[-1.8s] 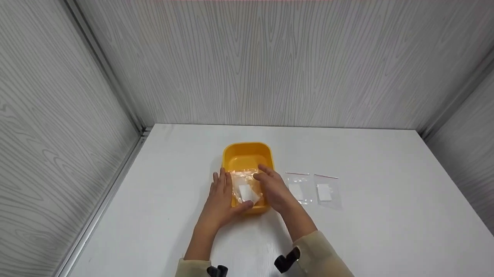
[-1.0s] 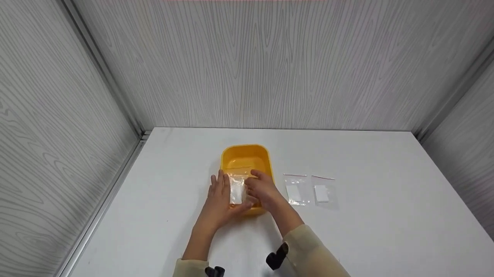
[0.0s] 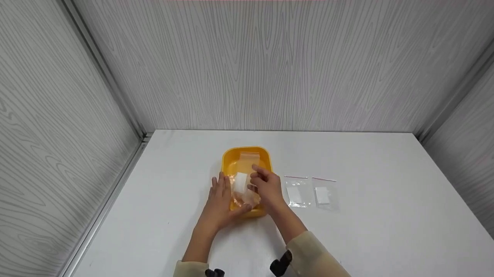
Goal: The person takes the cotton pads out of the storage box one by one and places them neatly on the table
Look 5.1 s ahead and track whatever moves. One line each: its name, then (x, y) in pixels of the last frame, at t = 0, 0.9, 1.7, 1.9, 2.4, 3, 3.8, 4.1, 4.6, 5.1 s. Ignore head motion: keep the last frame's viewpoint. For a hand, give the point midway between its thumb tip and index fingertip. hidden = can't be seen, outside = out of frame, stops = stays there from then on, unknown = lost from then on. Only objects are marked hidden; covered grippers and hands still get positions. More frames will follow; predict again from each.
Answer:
clear zip bag with white cotton pad: (245, 178) (290, 173) (322, 180) (333, 182) (348, 184) (357, 188) (356, 193) stops
right hand: (249, 168) (289, 165) (321, 171) (330, 173) (346, 175) (358, 180) (366, 184) (368, 185) (365, 183) (345, 174)

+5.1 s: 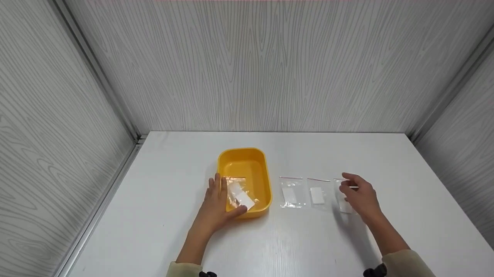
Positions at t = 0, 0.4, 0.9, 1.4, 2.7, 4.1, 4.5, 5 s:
right hand: (338, 175) (317, 172) (292, 169) (266, 168) (243, 173) (236, 178) (237, 177) (242, 175)

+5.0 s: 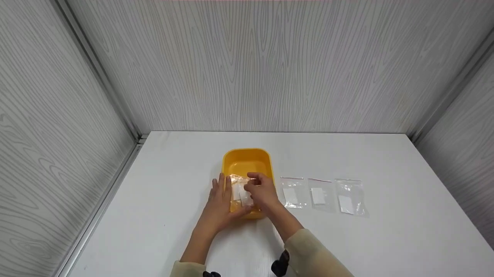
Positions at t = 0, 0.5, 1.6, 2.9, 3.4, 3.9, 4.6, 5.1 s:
clear zip bag with white cotton pad: (243, 193) (239, 194) (237, 195) (285, 186) (297, 186) (317, 186) (348, 185) (364, 188)
right hand: (243, 175) (247, 175) (235, 182) (287, 173) (301, 173) (321, 173) (351, 174) (366, 177)

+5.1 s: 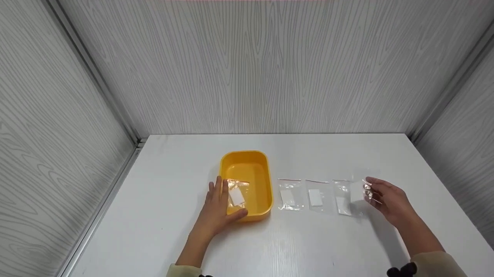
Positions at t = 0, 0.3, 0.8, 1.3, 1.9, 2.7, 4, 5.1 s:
clear zip bag with white cotton pad: (360, 189) (366, 195) (369, 200) (369, 200) (379, 200) hidden (378, 202) (378, 202)
right hand: (363, 178) (369, 183) (376, 189) (380, 190) (391, 190) (356, 177) (275, 173) (246, 176)

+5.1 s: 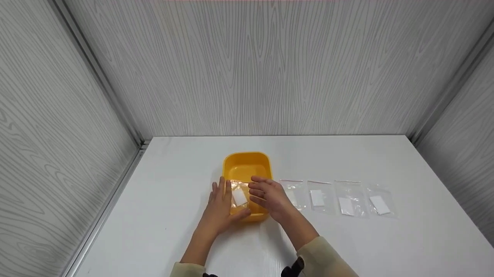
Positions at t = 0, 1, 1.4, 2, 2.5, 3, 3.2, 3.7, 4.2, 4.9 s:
clear zip bag with white cotton pad: (240, 195) (240, 196) (238, 196) (237, 193) (239, 187) (254, 185) (259, 184) (281, 183) (307, 184) (354, 185)
right hand: (249, 176) (248, 177) (243, 179) (241, 181) (241, 175) (256, 173) (262, 173) (284, 174) (310, 174) (359, 176)

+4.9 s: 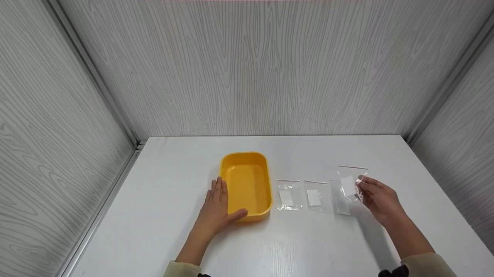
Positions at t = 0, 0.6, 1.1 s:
clear zip bag with white cotton pad: (350, 185) (381, 187) (393, 197)
right hand: (355, 176) (387, 179) (396, 187)

